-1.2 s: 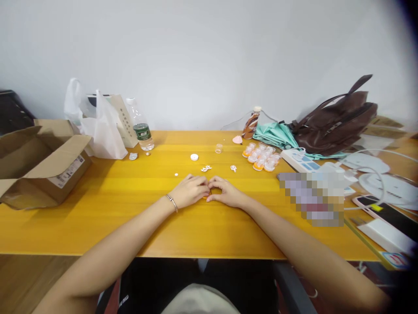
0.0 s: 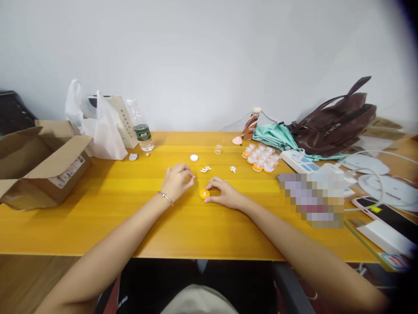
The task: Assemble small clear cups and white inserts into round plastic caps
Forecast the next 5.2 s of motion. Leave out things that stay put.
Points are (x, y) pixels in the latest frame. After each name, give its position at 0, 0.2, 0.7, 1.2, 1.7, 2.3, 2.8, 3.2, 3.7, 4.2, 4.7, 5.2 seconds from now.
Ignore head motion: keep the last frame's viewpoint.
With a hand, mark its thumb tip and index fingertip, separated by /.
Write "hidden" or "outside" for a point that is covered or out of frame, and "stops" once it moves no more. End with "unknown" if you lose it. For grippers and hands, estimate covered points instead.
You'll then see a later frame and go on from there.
yellow round plastic cap: (204, 194) (204, 194) (205, 194) (205, 194) (205, 194) (205, 201) stops
tiny white plastic gear: (194, 177) (172, 172) (173, 176) stops
left hand: (192, 178)/(191, 179) (172, 172)/(170, 174) (172, 174)/(171, 177) (198, 191)/(202, 191) (201, 195)/(202, 196) (202, 201)/(201, 202) (204, 202)/(203, 201) (205, 200)/(201, 200) (205, 201)/(202, 201) (205, 199)/(202, 199) (201, 190)/(200, 191) (161, 166)/(161, 168)

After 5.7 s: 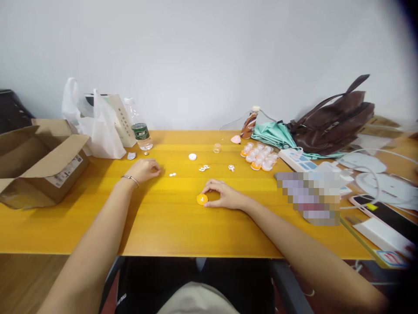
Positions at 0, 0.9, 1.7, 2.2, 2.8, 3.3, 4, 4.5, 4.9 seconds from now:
yellow round plastic cap: (202, 200) (202, 200) (176, 159) stops
small white plastic disc: hidden hidden (203, 200) (203, 200) (203, 200) (203, 200) (204, 200) (157, 161) (157, 162)
left hand: (159, 170)/(157, 172) (203, 206)/(204, 195) (178, 162)/(174, 159) (188, 164)/(197, 158) (177, 167)/(184, 161) (188, 177)/(191, 172) (204, 201)/(203, 202) (157, 161)/(156, 162) (157, 163)/(156, 164)

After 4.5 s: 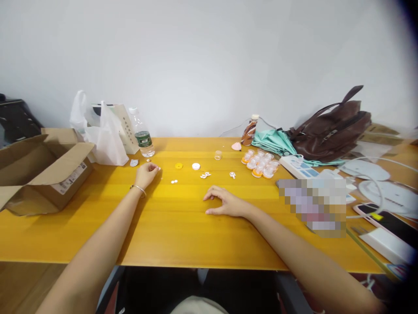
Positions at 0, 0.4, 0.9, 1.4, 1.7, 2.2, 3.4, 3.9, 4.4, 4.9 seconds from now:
orange round plastic cap: (257, 174) (257, 174) (257, 174) (257, 174) (257, 174) (257, 174) (252, 176) (208, 204) (204, 204) (203, 207)
small clear plastic cup: (260, 168) (260, 168) (260, 168) (260, 168) (260, 168) (260, 168) (255, 171) (210, 198) (205, 199) (204, 202)
left hand: (159, 168)/(158, 169) (159, 170)/(158, 170) (161, 174)/(163, 174) (159, 180)/(161, 180) (158, 181)/(161, 182) (162, 180)/(164, 182) (170, 175)/(169, 178) (200, 208)/(198, 195) (209, 212)/(200, 203) (207, 215)/(201, 205)
right hand: (208, 213)/(205, 202) (207, 212)/(205, 201) (208, 212)/(205, 201) (208, 211)/(205, 201) (208, 211)/(205, 201) (224, 176)/(224, 180) (253, 173)/(252, 169) (209, 202)/(208, 196) (205, 208)/(206, 200) (199, 210)/(211, 201)

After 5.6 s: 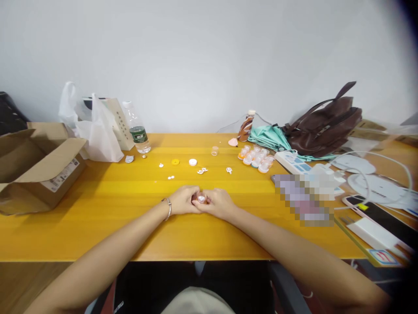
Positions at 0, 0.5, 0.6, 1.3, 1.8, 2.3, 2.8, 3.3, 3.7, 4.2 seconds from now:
small clear plastic cup: (201, 199) (201, 199) (201, 199) (203, 199) (203, 200) (202, 199) (202, 198) (209, 195) (233, 165) (223, 153)
right hand: (196, 202)/(205, 205) (198, 205)/(202, 195) (196, 208)/(202, 192) (199, 204)/(199, 189) (200, 204)/(201, 186) (200, 204)/(201, 187) (197, 204)/(201, 194) (204, 200)/(202, 193) (229, 166)/(234, 159) (224, 155)/(226, 148)

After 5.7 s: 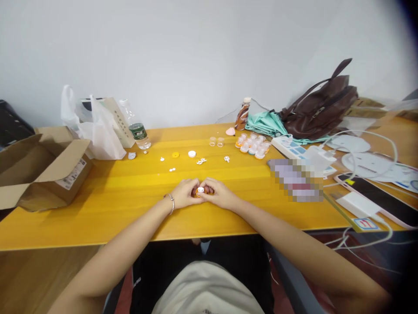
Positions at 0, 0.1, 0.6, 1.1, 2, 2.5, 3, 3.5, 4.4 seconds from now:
white plastic basket insert: (201, 189) (200, 188) (198, 190) (199, 185) (200, 185) (202, 178) (198, 173) (185, 159) (195, 157)
left hand: (206, 198)/(197, 191) (205, 197)/(197, 191) (201, 199)/(195, 191) (202, 193)/(194, 189) (203, 192)/(195, 190) (204, 193)/(195, 188) (196, 184)/(195, 176) (184, 165)/(188, 156) (195, 163)/(198, 159)
right hand: (199, 193)/(202, 192) (199, 192)/(201, 192) (198, 192)/(203, 194) (198, 188)/(201, 189) (201, 188)/(200, 188) (200, 180)/(201, 182) (196, 179)/(197, 179) (186, 162)/(186, 170) (197, 159)/(194, 154)

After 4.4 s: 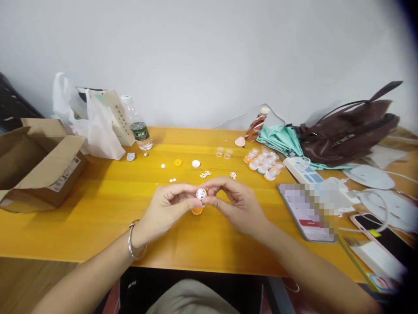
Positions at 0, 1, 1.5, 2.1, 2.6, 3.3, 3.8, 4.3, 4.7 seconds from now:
white plastic basket insert: (201, 194) (196, 219) (191, 195) (190, 192) (189, 193) (194, 201) (194, 207) (195, 205) (192, 201)
small white slotted flap: hidden hidden (195, 196) (209, 180) (205, 181) stops
left hand: (201, 201)/(204, 195) (192, 227)/(200, 219) (190, 202)/(195, 195) (190, 198)/(192, 191) (190, 198)/(193, 192) (191, 202)/(194, 200) (194, 203)/(192, 208) (193, 203)/(193, 206) (191, 200)/(190, 202)
right hand: (204, 198)/(201, 189) (199, 217)/(200, 221) (192, 197)/(196, 194) (211, 178)/(214, 178) (206, 180)/(207, 182) (193, 208)/(193, 200) (194, 203)/(196, 205) (198, 198)/(194, 200) (193, 199)/(196, 194)

